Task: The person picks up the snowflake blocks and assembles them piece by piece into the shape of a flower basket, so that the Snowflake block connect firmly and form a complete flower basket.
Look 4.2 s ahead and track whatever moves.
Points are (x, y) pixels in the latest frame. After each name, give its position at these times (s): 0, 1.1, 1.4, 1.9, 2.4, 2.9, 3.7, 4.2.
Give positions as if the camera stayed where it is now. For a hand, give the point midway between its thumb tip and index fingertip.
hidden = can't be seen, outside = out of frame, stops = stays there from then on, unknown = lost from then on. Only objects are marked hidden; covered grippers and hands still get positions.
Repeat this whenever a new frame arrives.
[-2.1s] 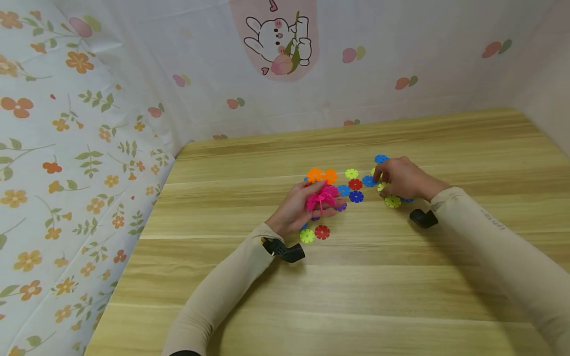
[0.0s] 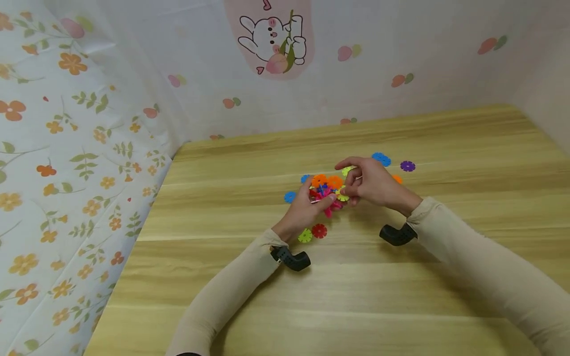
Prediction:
snowflake block basket with pink center: (327, 195) (317, 188) (314, 190) (323, 192) (322, 194) (322, 191) (313, 190) (314, 190)
orange snowflake block: (334, 182) (314, 170) (308, 172) (314, 175) (316, 179) (317, 178) (302, 177) (302, 178)
yellow-green snowflake block: (342, 195) (326, 172) (321, 173) (328, 175) (330, 181) (332, 178) (316, 174) (316, 173)
yellow-green snowflake block: hidden (387, 201) (379, 195) (345, 185) (339, 189) (340, 188) (327, 181) (327, 179)
orange snowflake block: (397, 179) (397, 179) (397, 179) (397, 179) (397, 179) (396, 178) (395, 176) (383, 178)
right hand: (343, 179) (390, 202) (383, 199) (348, 182) (343, 190) (349, 192) (393, 178) (385, 178)

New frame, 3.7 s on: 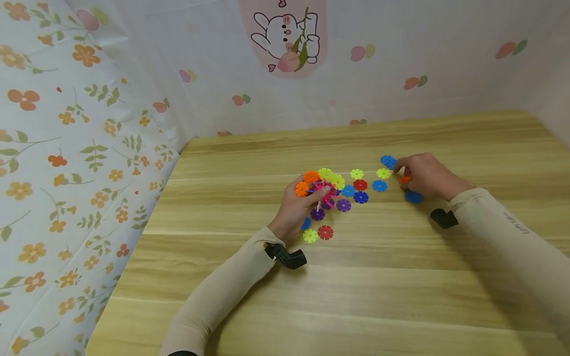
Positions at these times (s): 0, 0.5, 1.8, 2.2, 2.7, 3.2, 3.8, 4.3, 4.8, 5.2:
snowflake block basket with pink center: (322, 191) (323, 191) (327, 190) (334, 190) (345, 207) (332, 201) (332, 199) (336, 199) (339, 201) (334, 196)
orange snowflake block: (311, 177) (311, 178) (311, 182) (315, 181) (329, 217) (316, 212) (317, 210) stops
yellow-green snowflake block: (326, 174) (326, 174) (323, 174) (327, 173) (328, 197) (314, 194) (314, 191) (318, 191) (323, 193) (314, 187)
yellow-green snowflake block: (338, 182) (337, 180) (336, 174) (341, 174) (338, 190) (321, 186) (320, 182) (324, 182) (329, 185) (319, 181)
orange snowflake block: (405, 179) (393, 181) (349, 184) (352, 181) (354, 189) (336, 183) (334, 178) (339, 179) (345, 182) (335, 178)
light blue snowflake block: (413, 197) (413, 197) (413, 197) (413, 197) (413, 196) (413, 196) (396, 195) (362, 183) (358, 191) (348, 183)
left hand: (329, 181) (330, 180) (334, 180) (336, 181) (353, 198) (327, 191) (339, 190) (345, 191) (351, 190) (343, 187)
right hand: (403, 181) (395, 181) (352, 186) (355, 182) (359, 185) (414, 199) (399, 198) (365, 182) (361, 194) (358, 184)

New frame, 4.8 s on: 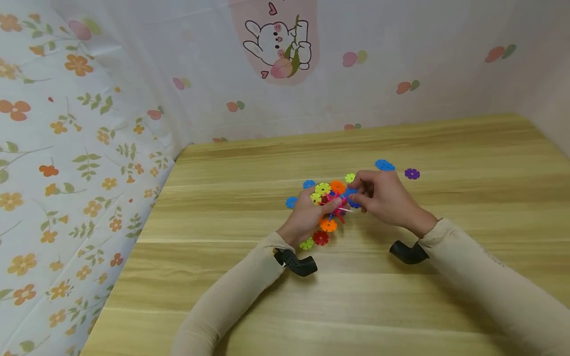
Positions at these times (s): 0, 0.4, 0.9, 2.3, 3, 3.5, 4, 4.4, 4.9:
snowflake block basket with pink center: (333, 206) (328, 201) (325, 193) (319, 191) (323, 191) (326, 195) (314, 186) (314, 187) (316, 192)
orange snowflake block: (314, 214) (314, 214) (315, 208) (308, 207) (313, 208) (319, 212) (307, 202) (315, 204) (321, 208)
yellow-green snowflake block: (317, 198) (308, 192) (308, 189) (300, 188) (304, 190) (307, 193) (299, 193) (303, 201) (306, 207)
yellow-green snowflake block: (322, 189) (313, 186) (311, 182) (303, 181) (307, 182) (308, 184) (295, 176) (295, 187) hidden
orange snowflake block: (338, 187) (327, 183) (324, 176) (315, 173) (319, 175) (320, 177) (306, 169) (300, 176) (299, 184)
light blue snowflake block: (350, 196) (341, 187) (337, 176) (328, 174) (332, 175) (334, 176) (319, 166) (311, 167) (308, 173)
dark blue snowflake block: (354, 203) (354, 203) (350, 205) (354, 208) (346, 185) (346, 186) (331, 175) (325, 170) (324, 174)
left hand: (345, 194) (336, 191) (336, 187) (328, 187) (333, 185) (335, 185) (315, 178) (317, 184) (321, 188)
right hand: (355, 198) (351, 188) (359, 206) (353, 211) (349, 183) (348, 189) (346, 190) (347, 204) (349, 194)

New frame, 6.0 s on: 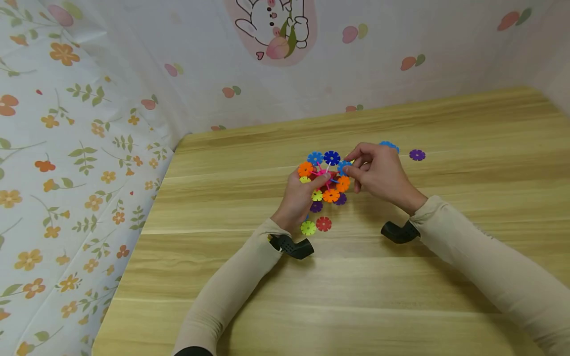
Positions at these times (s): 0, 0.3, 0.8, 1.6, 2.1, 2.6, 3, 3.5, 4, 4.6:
snowflake block basket with pink center: (325, 178) (325, 179) (320, 179) (325, 157) (326, 178) (327, 189) (327, 195) (328, 191) (326, 190) (326, 186)
orange snowflake block: (305, 169) (307, 172) (301, 169) (309, 170) (318, 192) (318, 204) (314, 208) (313, 205) (312, 203) (315, 199)
light blue snowflake block: (315, 158) (315, 161) (311, 160) (324, 165) (334, 192) (332, 203) (328, 212) (327, 208) (326, 204) (330, 201)
dark blue snowflake block: (331, 157) (331, 160) (327, 160) (341, 157) (345, 180) (344, 194) (343, 200) (343, 197) (340, 194) (342, 191)
light blue snowflake block: (345, 168) (343, 169) (335, 170) (340, 168) (343, 167) (343, 182) (345, 184) (346, 181) (343, 178) hidden
light blue snowflake block: hidden hidden hidden hidden hidden (377, 173) (375, 172) (374, 172) (364, 167) (343, 167)
left hand: (331, 167) (331, 168) (320, 168) (321, 152) (314, 158) (319, 178) (325, 175) (329, 179) (327, 177) (327, 170)
right hand: (347, 167) (344, 170) (340, 174) (352, 150) (354, 165) (378, 173) (378, 178) (376, 176) (365, 165) (346, 162)

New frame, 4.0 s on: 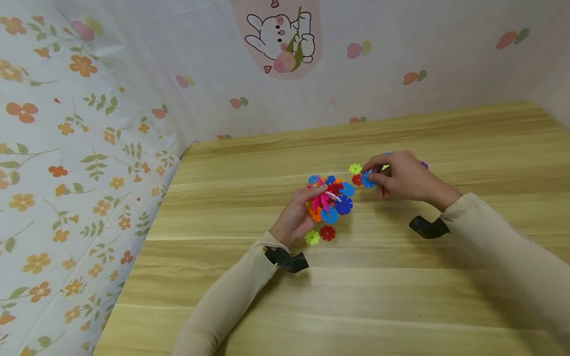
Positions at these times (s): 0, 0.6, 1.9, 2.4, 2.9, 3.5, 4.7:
snowflake block basket with pink center: (330, 201) (329, 196) (316, 190) (317, 193) (329, 196) (332, 199) (324, 201)
orange snowflake block: (315, 213) (318, 209) (300, 202) (301, 204) (310, 207) (314, 211) (307, 209)
light blue snowflake block: (330, 215) (334, 211) (313, 205) (314, 208) (323, 213) (326, 218) (316, 217)
dark blue snowflake block: (344, 205) (345, 202) (328, 200) (329, 201) (340, 206) (342, 213) (330, 213)
light blue snowflake block: (368, 179) (347, 179) (331, 175) (333, 180) (347, 187) (351, 196) (343, 199)
purple snowflake block: hidden hidden (341, 204) (351, 197) (345, 170) (345, 179) (338, 185)
left hand: (331, 188) (330, 180) (313, 172) (318, 174) (332, 177) (336, 181) (327, 184)
right hand: (369, 176) (350, 173) (342, 209) (354, 196) (351, 169) (348, 180) (346, 185)

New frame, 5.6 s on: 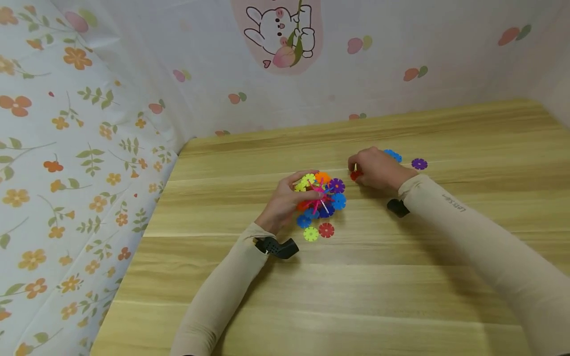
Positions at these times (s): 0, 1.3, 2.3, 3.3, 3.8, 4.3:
snowflake block basket with pink center: (321, 196) (325, 202) (329, 205) (322, 192) (327, 194) (329, 198)
dark blue snowflake block: (325, 210) (323, 218) (323, 223) (308, 203) (310, 204) (312, 206)
light blue snowflake block: (338, 201) (338, 210) (340, 218) (322, 207) (322, 212) (323, 216)
purple snowflake block: (336, 186) (343, 192) (349, 205) (334, 198) (336, 208) (339, 212)
red snowflake block: (356, 174) (341, 174) (340, 192) (337, 182) (343, 192) (347, 197)
right hand: (359, 177) (343, 168) (342, 187) (351, 166) (394, 157) (396, 156)

